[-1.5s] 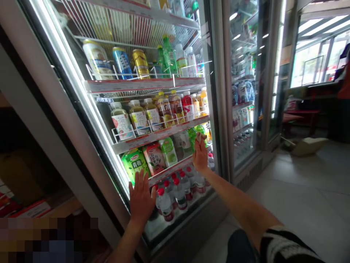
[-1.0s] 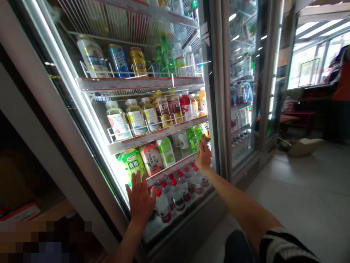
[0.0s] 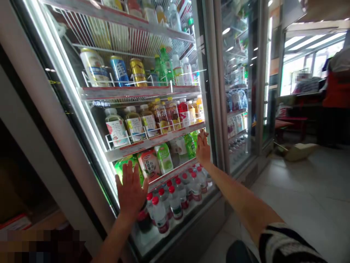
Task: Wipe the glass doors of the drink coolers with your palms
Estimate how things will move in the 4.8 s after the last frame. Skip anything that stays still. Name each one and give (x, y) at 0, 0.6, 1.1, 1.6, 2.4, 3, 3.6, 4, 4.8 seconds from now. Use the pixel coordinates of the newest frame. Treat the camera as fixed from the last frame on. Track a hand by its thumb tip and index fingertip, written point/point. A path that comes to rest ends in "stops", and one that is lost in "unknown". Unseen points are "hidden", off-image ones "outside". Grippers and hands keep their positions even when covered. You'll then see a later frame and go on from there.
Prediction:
small beige wiping cloth: (204, 135) (205, 127) (203, 130) (199, 132) (174, 129) (166, 125) (144, 141) (165, 121) (148, 126)
left hand: (146, 176)/(137, 162) (147, 175)/(137, 163) (147, 176)/(137, 163) (147, 177)/(138, 162) (136, 167)/(124, 151) (134, 167)/(123, 152) (135, 167)/(124, 152) (133, 169)/(126, 153) (125, 150)/(113, 132)
right hand: (199, 147)/(197, 135) (200, 137)/(198, 126) (199, 142)/(196, 131) (195, 144)/(192, 132) (176, 143)/(170, 132) (169, 141)/(161, 130) (155, 155)/(143, 148) (165, 135)/(160, 122) (159, 139)/(145, 132)

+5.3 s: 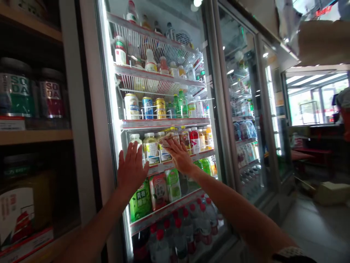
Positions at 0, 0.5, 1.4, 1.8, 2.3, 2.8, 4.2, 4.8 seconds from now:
small beige wiping cloth: (167, 140) (161, 136) (121, 107) (186, 104) (198, 104) (190, 106) (171, 118) (164, 136)
left hand: (147, 161)/(142, 143) (145, 160)/(143, 145) (114, 146)/(112, 128) (126, 130)/(122, 116) (141, 129)/(132, 116) (142, 129)/(132, 116) (175, 127)/(174, 118) (160, 144)/(169, 137)
right hand: (173, 155)/(163, 147) (170, 153)/(159, 143) (131, 124)/(115, 109) (180, 112)/(178, 101) (195, 113)/(193, 103) (189, 118)/(184, 110) (184, 136)/(185, 126) (186, 136)/(188, 126)

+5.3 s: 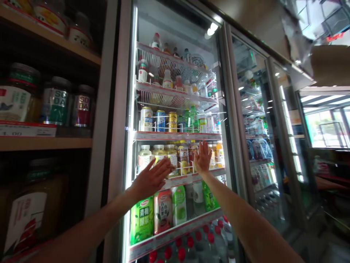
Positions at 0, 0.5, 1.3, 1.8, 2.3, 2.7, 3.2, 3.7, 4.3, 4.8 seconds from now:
small beige wiping cloth: (171, 167) (166, 178) (156, 139) (162, 147) (167, 141) (169, 137) (173, 136) (171, 137) (175, 150) (169, 146)
left hand: (165, 177)/(174, 166) (158, 187)/(170, 179) (154, 154)/(159, 142) (158, 159)/(166, 148) (164, 155)/(170, 145) (167, 148)/(172, 139) (172, 147)/(178, 138) (171, 148)/(176, 139) (172, 162)/(179, 154) (166, 156)/(171, 147)
right hand: (197, 151)/(199, 142) (188, 154)/(189, 143) (189, 154)/(189, 143) (189, 156)/(189, 144) (196, 163)/(194, 151) (197, 165)/(194, 153) (202, 164)/(199, 153) (203, 167)/(200, 155) (205, 165)/(202, 154) (195, 168)/(192, 154)

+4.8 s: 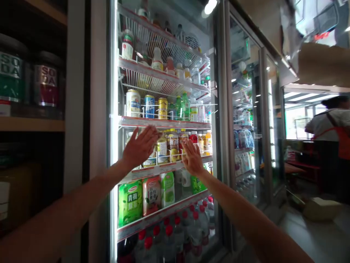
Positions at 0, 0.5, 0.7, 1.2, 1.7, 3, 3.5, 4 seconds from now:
small beige wiping cloth: (157, 134) (170, 137) (184, 155) (203, 153) (204, 161) (152, 169) (141, 137) (152, 154)
left hand: (154, 144)/(160, 134) (167, 149)/(174, 140) (178, 163)/(186, 158) (199, 159)/(206, 155) (200, 166)/(207, 165) (141, 173)/(158, 167) (139, 157)/(150, 149) (141, 167)/(155, 159)
right hand: (184, 155)/(181, 143) (196, 157)/(193, 146) (198, 160)/(195, 149) (213, 162)/(210, 152) (224, 161)/(220, 150) (232, 167)/(213, 172) unknown

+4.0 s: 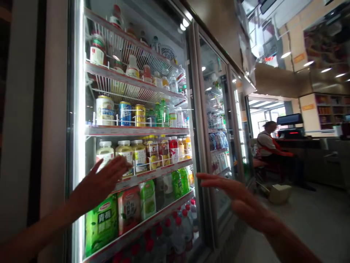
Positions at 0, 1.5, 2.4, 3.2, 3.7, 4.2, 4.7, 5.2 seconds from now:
small beige wiping cloth: (126, 165) (139, 165) (164, 183) (140, 146) (123, 147) (112, 137) (133, 156) (124, 161)
left hand: (113, 181)/(129, 170) (130, 181)/(145, 172) (157, 186)/(168, 181) (134, 160)/(146, 151) (117, 162)/(129, 149) (105, 150)/(116, 139) (127, 168)/(136, 154) (121, 182)/(113, 156)

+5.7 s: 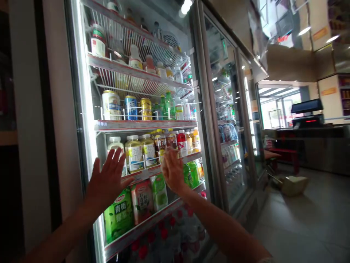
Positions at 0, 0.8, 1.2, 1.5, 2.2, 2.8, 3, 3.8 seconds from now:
small beige wiping cloth: (167, 156) (169, 161) (168, 161) (189, 157) (147, 177) (154, 177) (189, 168) (178, 176)
left hand: (134, 175)/(125, 153) (136, 193)/(130, 170) (135, 200)/(130, 177) (132, 206)/(132, 184) (130, 209)/(126, 187) (117, 232)/(115, 203) (122, 227)/(122, 204) (128, 225)/(126, 204)
right hand: (166, 167)/(165, 153) (171, 175)/(162, 166) (165, 175)/(161, 161) (180, 167)/(179, 156) (146, 193)/(139, 180) (154, 196)/(148, 184) (182, 176)/(182, 163) (181, 191)/(173, 182)

